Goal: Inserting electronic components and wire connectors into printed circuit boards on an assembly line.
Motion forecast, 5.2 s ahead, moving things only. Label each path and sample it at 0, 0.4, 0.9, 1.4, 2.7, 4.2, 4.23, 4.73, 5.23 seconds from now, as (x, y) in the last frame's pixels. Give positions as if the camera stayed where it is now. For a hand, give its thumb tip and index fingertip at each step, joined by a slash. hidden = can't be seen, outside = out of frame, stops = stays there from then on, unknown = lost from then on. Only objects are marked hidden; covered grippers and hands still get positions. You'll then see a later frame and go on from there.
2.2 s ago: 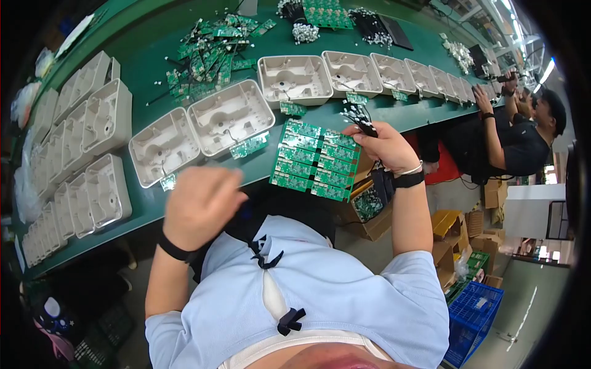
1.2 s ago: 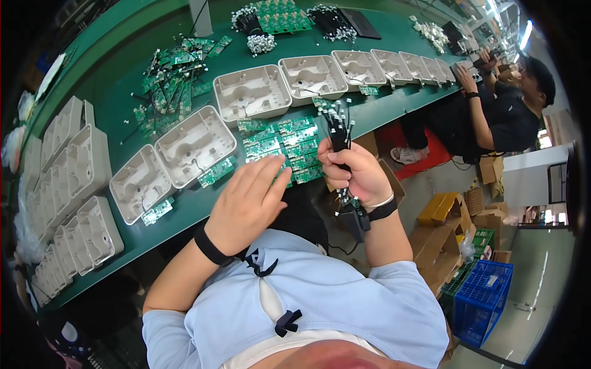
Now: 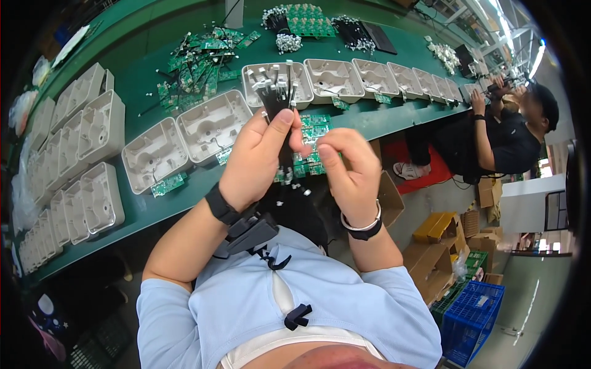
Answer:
green circuit board panel: (309, 143) (309, 143) (309, 143) (309, 143) (299, 144) (292, 157) stops
bundle of black wires with white connectors: (280, 120) (280, 147) (268, 141) (277, 153) (276, 157) (273, 162) stops
single black wire with white connectors: hidden (305, 127) (382, 110) (348, 122) (327, 117) (295, 87) stops
left hand: (287, 111)/(299, 125) (291, 147)/(298, 162) (270, 115)/(284, 125) (283, 134)/(297, 141) (282, 144)/(295, 152) stops
right hand: (325, 148)/(323, 135) (313, 158)/(308, 147) (373, 138)/(377, 131) (322, 125)/(322, 120) (316, 121)/(313, 117) (298, 151)/(294, 138) (298, 152)/(294, 140) (320, 167)/(319, 161) (348, 146)/(346, 138)

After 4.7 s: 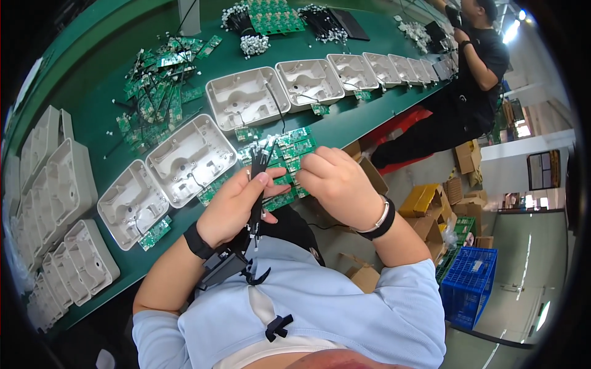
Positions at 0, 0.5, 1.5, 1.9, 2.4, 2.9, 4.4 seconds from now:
single black wire with white connectors: (288, 173) (298, 163) (317, 145) (300, 134) (289, 125) (290, 119) (290, 119)
single black wire with white connectors: hidden hidden hidden hidden hidden (277, 138) (343, 150)
right hand: (309, 184)/(306, 178) (333, 155)/(331, 148) (297, 144)/(293, 140) (298, 139)/(296, 133) (292, 137)/(293, 130) (291, 152)/(284, 144) (328, 146)/(326, 141)

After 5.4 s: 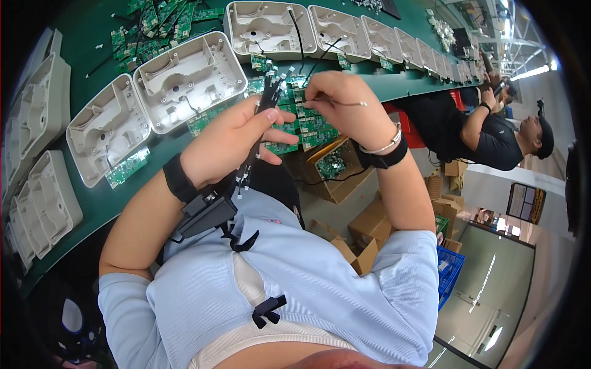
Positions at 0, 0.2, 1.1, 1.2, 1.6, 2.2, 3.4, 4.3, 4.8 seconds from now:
green circuit board panel: (297, 115) (299, 116) (303, 131) (303, 131) (303, 131) (303, 131) (299, 126) (297, 121) (297, 121)
single black wire with white connectors: (340, 102) (329, 85) (316, 59) stops
single black wire with white connectors: hidden hidden hidden (283, 118) (269, 116) (323, 119) (339, 105) (316, 78) (316, 78)
left hand: (275, 110)/(285, 112) (275, 109)/(285, 113) (265, 93)/(277, 109) (262, 92)/(276, 108) (263, 93)/(270, 112) (269, 97)/(279, 109) (269, 101)/(281, 110) (269, 100)/(283, 101) (273, 104)/(285, 103)
right hand: (316, 104)/(315, 97) (314, 98)/(314, 93) (278, 121)/(277, 109) (277, 118)/(277, 106) (273, 132)/(268, 121) (347, 118)/(346, 109) (315, 115)/(317, 110) (326, 104)/(332, 94) (296, 113)/(286, 105)

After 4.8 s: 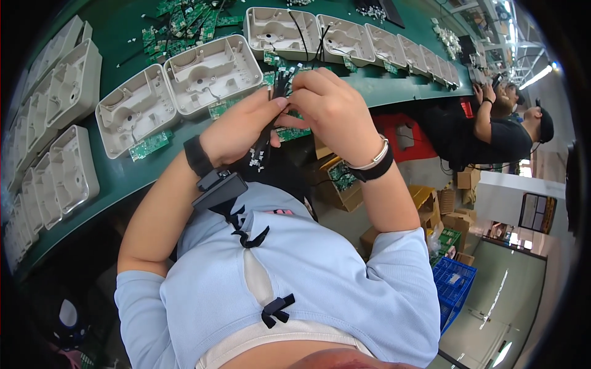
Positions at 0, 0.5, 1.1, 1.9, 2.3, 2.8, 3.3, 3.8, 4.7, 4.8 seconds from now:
green circuit board panel: (297, 106) (297, 106) (304, 100) (299, 102) (299, 102) (298, 100) (299, 103) (297, 103) (331, 126) (333, 125)
bundle of black wires with white connectors: (272, 111) (271, 111) (272, 114) (269, 152) (307, 154) (306, 142) (307, 148) (307, 147) (269, 138) (275, 132)
single black wire with white connectors: (290, 85) (379, 129) (355, 143) (355, 137) (353, 123) (351, 104) (332, 91) (350, 102) (384, 172) (375, 175)
left hand: (285, 98)/(296, 99) (283, 95)/(294, 100) (284, 94)/(295, 96) (287, 162)/(284, 162) (313, 169)/(310, 159) (325, 157)/(327, 130) (319, 152)/(324, 135) (314, 150)/(320, 137) (305, 136)/(296, 146) (304, 128)/(293, 139)
right hand: (306, 107)/(297, 99) (362, 108)/(363, 100) (333, 125)/(331, 121) (333, 121)/(331, 118) (329, 116)/(328, 112) (327, 115)/(329, 111) (324, 114)/(322, 107) (333, 121)/(333, 113) (364, 142)/(369, 145) (359, 145)/(364, 148)

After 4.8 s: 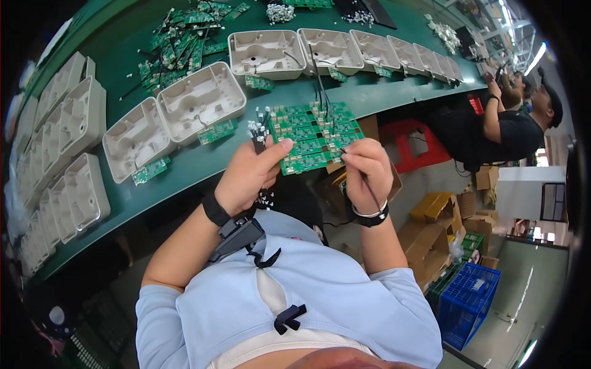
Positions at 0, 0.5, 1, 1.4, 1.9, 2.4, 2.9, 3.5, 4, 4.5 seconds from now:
green circuit board panel: (314, 137) (203, 86) (96, 129) (97, 128) (113, 137) (91, 151) (124, 163) (162, 160) (185, 141) (192, 140)
bundle of black wires with white connectors: (261, 149) (128, 170) (80, 215) (80, 207) (105, 202) (94, 240) (101, 231) (120, 203) (140, 178) (145, 191)
white plastic housing: (139, 140) (139, 140) (139, 140) (139, 140) (139, 140) (139, 140) (178, 112) (287, 74) (355, 64) (347, 63)
white plastic housing: (201, 102) (201, 102) (201, 102) (201, 102) (201, 102) (201, 102) (232, 81) (341, 61) (390, 61) (391, 61)
white plastic housing: (267, 54) (267, 54) (277, 60) (344, 59) (399, 63) (404, 60) stops
white plastic housing: (331, 51) (331, 51) (337, 46) (384, 51) (421, 59) (425, 61) stops
white plastic housing: (375, 52) (375, 52) (375, 52) (410, 53) (434, 58) stops
single black wire with white connectors: (367, 184) (268, 207) (156, 210) (156, 203) (174, 190) (195, 183) (188, 199) (202, 208) (219, 190) (219, 184)
left hand: (288, 143)/(280, 155) (142, 141)/(148, 129) (70, 199)/(81, 185) (71, 190)/(83, 178) (92, 191)/(102, 175) (79, 222)/(82, 200) (94, 213)/(97, 191) (123, 186)/(128, 177) (146, 166)/(149, 166) (158, 181)/(177, 176)
right hand: (348, 154)/(351, 157) (342, 85)/(351, 71) (318, 60)/(327, 65) (375, 62)/(379, 65) (420, 67)/(422, 68) (371, 46)/(373, 40) (202, 111)/(223, 108) (325, 72)/(334, 78) (382, 64)/(389, 69) (243, 130)/(235, 109)

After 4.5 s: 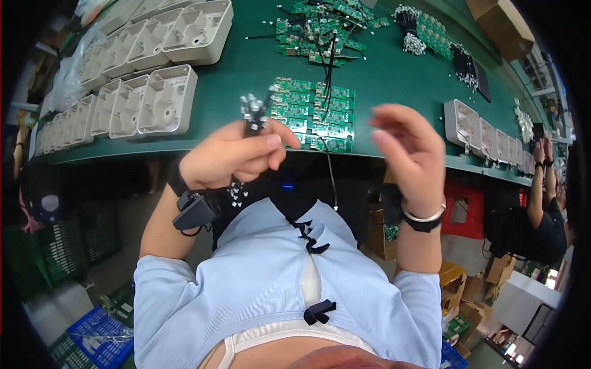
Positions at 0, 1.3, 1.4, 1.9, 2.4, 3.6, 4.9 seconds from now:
green circuit board panel: (312, 114) (312, 114) (312, 114) (309, 116) (313, 113) (299, 111) (295, 111)
bundle of black wires with white connectors: (249, 137) (222, 127) (249, 133) (263, 139) (262, 136) (265, 130) (246, 140)
single black wire with white connectors: hidden (357, 51) (327, 58) (309, 66) (292, 54) (278, 63) hidden
single black wire with white connectors: hidden hidden hidden hidden hidden (286, 101) (314, 84)
left hand: (272, 135)/(290, 140) (219, 104)/(245, 97) (258, 126)/(286, 125) (270, 125)/(298, 120) (269, 130)/(299, 118) (269, 135)/(277, 130) (261, 113)/(273, 124)
right hand: (380, 135)/(381, 113) (323, 82)/(324, 79) (302, 81)/(304, 77) (298, 78)/(297, 73) (305, 76)/(305, 69) (322, 93)/(304, 82) (297, 91)/(297, 84)

